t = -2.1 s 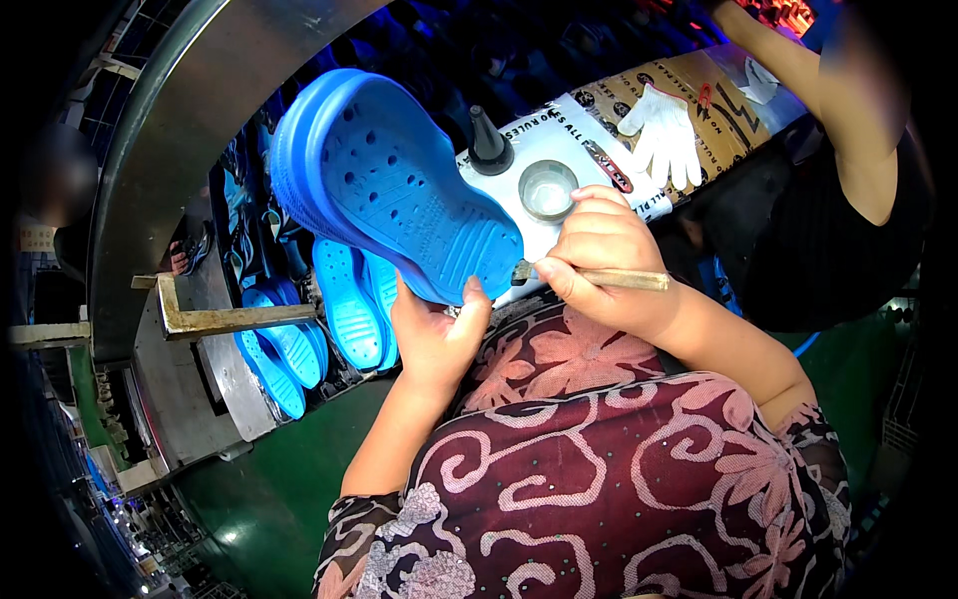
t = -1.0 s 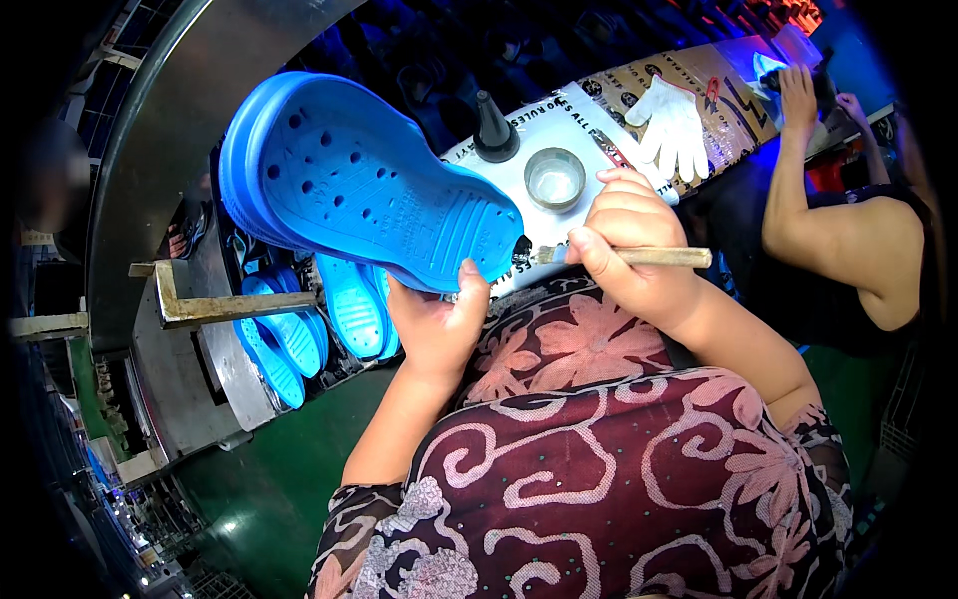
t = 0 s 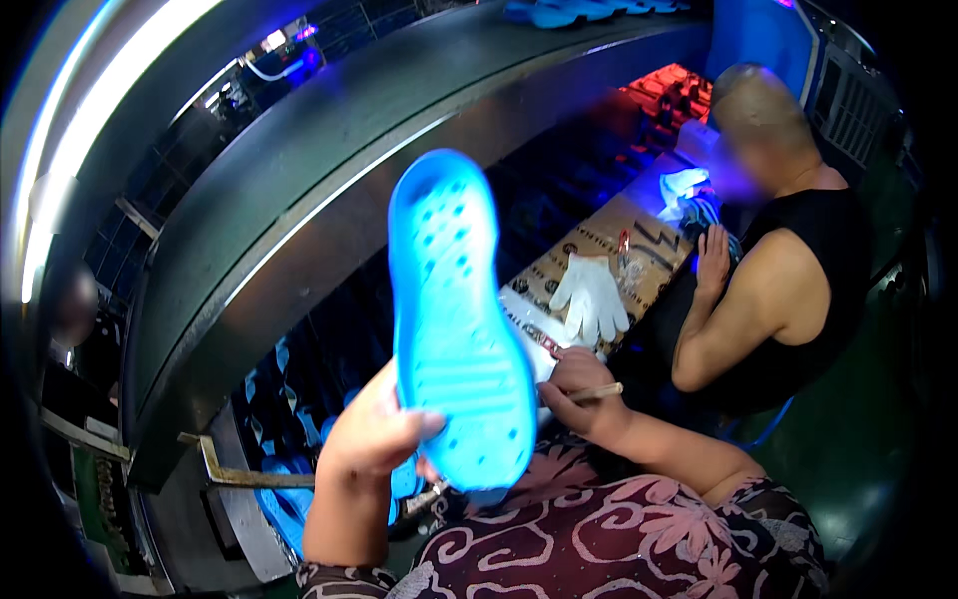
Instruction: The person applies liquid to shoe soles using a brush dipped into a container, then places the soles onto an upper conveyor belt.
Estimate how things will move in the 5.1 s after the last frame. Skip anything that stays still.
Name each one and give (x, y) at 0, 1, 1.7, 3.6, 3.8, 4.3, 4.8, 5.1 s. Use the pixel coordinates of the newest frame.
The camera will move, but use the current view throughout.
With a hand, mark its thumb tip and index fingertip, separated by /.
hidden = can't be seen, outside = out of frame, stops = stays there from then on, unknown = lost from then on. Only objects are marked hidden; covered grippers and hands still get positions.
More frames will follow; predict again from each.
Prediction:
wooden-handled brush: (584, 395) (553, 393) (534, 401) (520, 444) (517, 439) (554, 417) (582, 391) (595, 381)
blue shoe sole: (457, 322) hidden hidden hidden hidden hidden (529, 1) hidden
blue shoe sole: hidden (388, 433) (362, 413) (362, 427) (363, 431) (321, 415) (488, 76) (532, 18)
left hand: (440, 406)/(455, 336) (384, 467)/(370, 461) (417, 453)/(398, 431) (447, 449)/(425, 436) (449, 450)/(425, 437) (413, 446)/(374, 420) (437, 143)/(471, 131) (447, 248)/(453, 217)
right hand: (544, 387)/(552, 400) (526, 385)/(536, 402) (505, 389)/(512, 411) (482, 448)/(500, 448) (481, 441)/(499, 443) (517, 406)/(527, 424) (558, 374)/(559, 395) (570, 367)/(569, 389)

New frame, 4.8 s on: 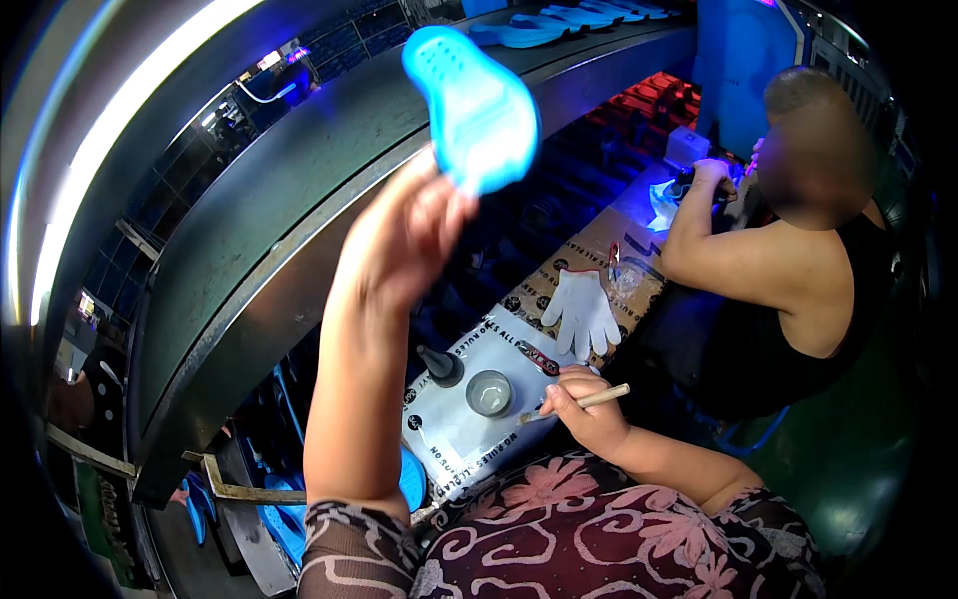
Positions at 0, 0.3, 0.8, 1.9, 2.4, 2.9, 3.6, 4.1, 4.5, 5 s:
wooden-handled brush: (575, 404) (588, 395) (541, 405) (504, 451) (507, 446) (515, 449) (505, 458) (514, 450) (521, 440) (563, 418)
blue shoe sole: (473, 108) (516, 47) hidden hidden hidden hidden hidden hidden hidden hidden
blue shoe sole: (352, 476) (357, 476) (364, 476) (385, 401) (388, 405) (380, 416) (376, 433) (368, 414) (367, 412) (425, 385)
left hand: (426, 174)/(460, 160) (439, 271)/(446, 241) (365, 509)/(342, 498) (440, 466)/(417, 445) (445, 468)/(426, 450) (443, 468)/(430, 455) (445, 467)/(424, 443) (443, 467)/(425, 451) (439, 464)/(423, 450) (417, 475)/(423, 416)
right hand: (551, 389)/(552, 409) (563, 382)/(563, 403) (517, 391)/(523, 415) (469, 446)/(486, 453) (472, 443)/(491, 447) (478, 451)/(496, 452) (476, 453)/(490, 457) (479, 445)/(495, 452) (489, 434)/(502, 441) (534, 406)/(545, 422)

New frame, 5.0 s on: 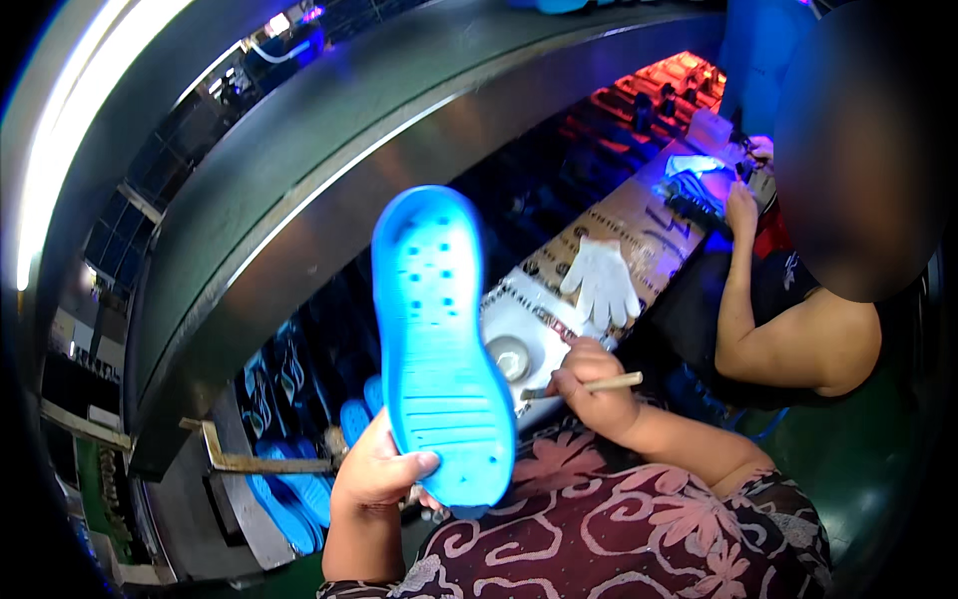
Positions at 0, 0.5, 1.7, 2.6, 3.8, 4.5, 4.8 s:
wooden-handled brush: (584, 386) (614, 358) (539, 335) (527, 409) (525, 417) (553, 447) (550, 395)
blue shoe sole: hidden hidden (405, 418) (376, 376) (386, 405) (471, 427) (323, 365)
left hand: (433, 448)/(438, 382) (477, 143)/(490, 136) (405, 442)/(412, 440) (440, 423)/(414, 401) (444, 427)/(424, 402) (440, 425)/(413, 399) (410, 417)/(368, 384)
right hand: (554, 373)/(564, 390) (592, 341)/(589, 365) (513, 335)/(522, 341) (498, 401)/(505, 409) (489, 421)/(502, 419) (484, 425)/(497, 424) (515, 385)/(530, 393)

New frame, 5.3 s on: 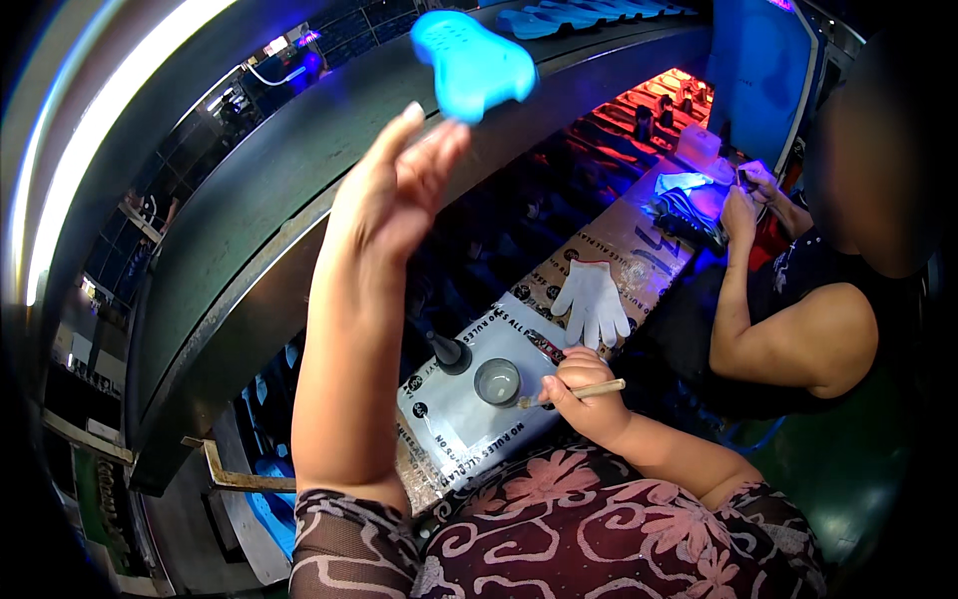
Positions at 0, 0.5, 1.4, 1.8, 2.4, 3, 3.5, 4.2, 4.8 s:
wooden-handled brush: (573, 394) (573, 387) (551, 388) (513, 418) (508, 431) (514, 433) (511, 436) (563, 407) (591, 390)
blue shoe sole: (473, 64) (517, 29) hidden hidden hidden hidden hidden hidden hidden
blue shoe sole: (367, 464) (370, 472) (350, 433) (368, 395) (374, 391) (370, 392) (375, 401) (406, 379) hidden
left hand: (417, 126)/(440, 127) (376, 445)/(346, 422) (373, 461)/(372, 454) (427, 446)/(408, 429) (439, 449)/(422, 433) (442, 450)/(421, 432) (441, 452)/(430, 436) (408, 459)/(403, 411) (489, 234)/(508, 232)
right hand: (545, 383)/(552, 399) (547, 376)/(551, 392) (528, 374)/(531, 396) (475, 412)/(492, 425) (475, 427)/(494, 429) (480, 435)/(494, 434) (478, 434)/(493, 436) (531, 395)/(543, 409) (566, 375)/(570, 394)

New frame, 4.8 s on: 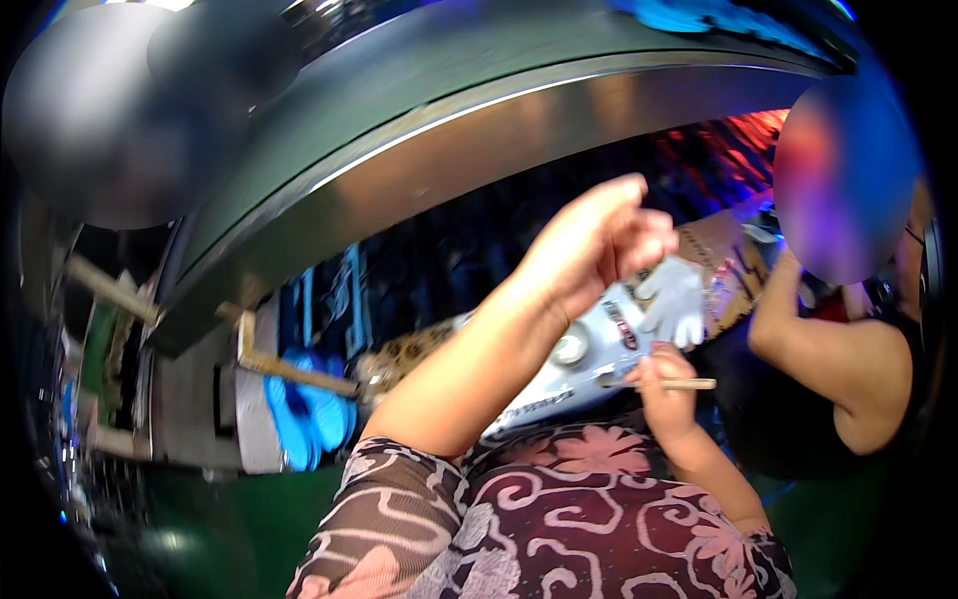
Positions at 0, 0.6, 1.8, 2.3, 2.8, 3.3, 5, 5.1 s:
wooden-handled brush: (659, 383) (601, 372) (608, 374) (616, 368) (616, 374) (618, 341) (556, 392) (556, 393)
blue shoe sole: (322, 401) (323, 398) (460, 366) (460, 366) (460, 366) (458, 363) (423, 317) (421, 318)
blue shoe sole: hidden (348, 410) (425, 374) stops
blue shoe sole: (287, 419) (287, 419) (287, 419) (314, 457) (378, 400) stops
blue shoe sole: hidden (300, 419) (300, 419) (341, 443) (394, 395) stops
left hand: (626, 189)/(639, 195) (333, 436)/(343, 438) (307, 461)/(318, 464) (346, 496)/(338, 476) (372, 432)/(352, 426) (439, 394)/(439, 374) (476, 386)/(447, 357) (475, 388)/(446, 358)
right hand: (642, 360)/(637, 380) (589, 350)/(588, 377) (597, 350)/(593, 373) (607, 347)/(603, 367) (601, 352)/(595, 374) (603, 323)/(600, 338) (521, 382)/(532, 389) (521, 383)/(531, 389)

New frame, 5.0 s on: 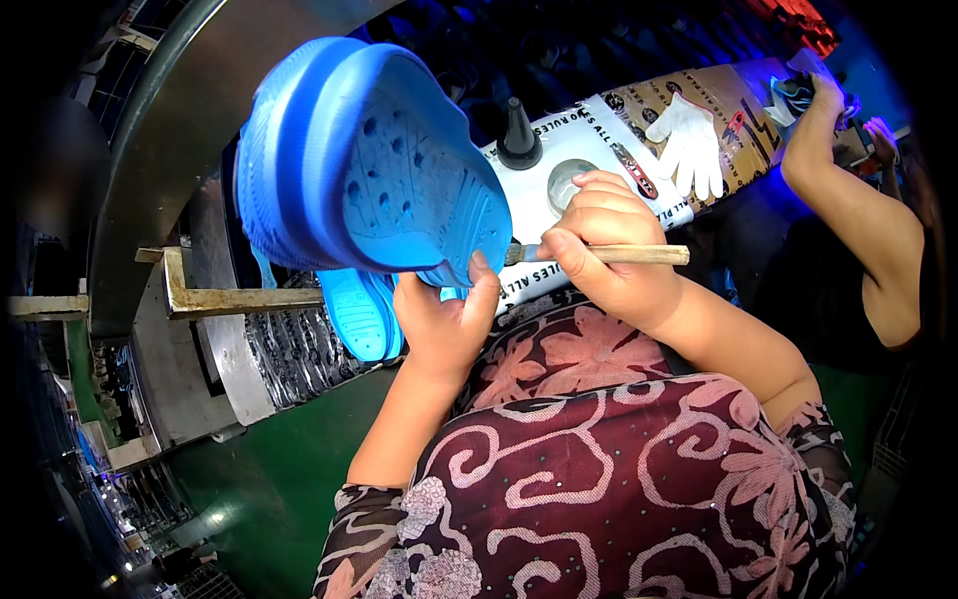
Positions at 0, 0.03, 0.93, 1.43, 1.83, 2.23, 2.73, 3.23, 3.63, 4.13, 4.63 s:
wooden-handled brush: (599, 253) (598, 254) (599, 266) (601, 259) (582, 289) (627, 264) (677, 218) (677, 218) (692, 213) (664, 214) (665, 216)
blue shoe sole: (389, 172) (386, 173) (395, 197) (390, 211) (422, 233) (382, 197) (465, 223) (636, 154) hidden hidden hidden
blue shoe sole: (355, 310) (355, 310) (355, 310) (355, 310) (355, 310) (355, 310) (355, 310) (355, 310) (355, 310) (355, 310) (308, 270)
left hand: (477, 260)/(431, 225) (476, 262)/(431, 227) (476, 267)/(433, 239) (481, 267)/(452, 238) (514, 260)/(504, 240) (473, 261)/(430, 235) (471, 263)/(473, 249) (520, 342)/(531, 237) unknown
right hand: (550, 244)/(562, 252) (548, 244)/(561, 252) (539, 261)/(561, 263) (537, 253)/(559, 262) (530, 276)/(552, 273) (568, 245)/(588, 254) (664, 179)/(643, 209) (655, 192)/(642, 215) (678, 183)/(662, 208) (644, 189)/(629, 213) (646, 188)/(635, 215)

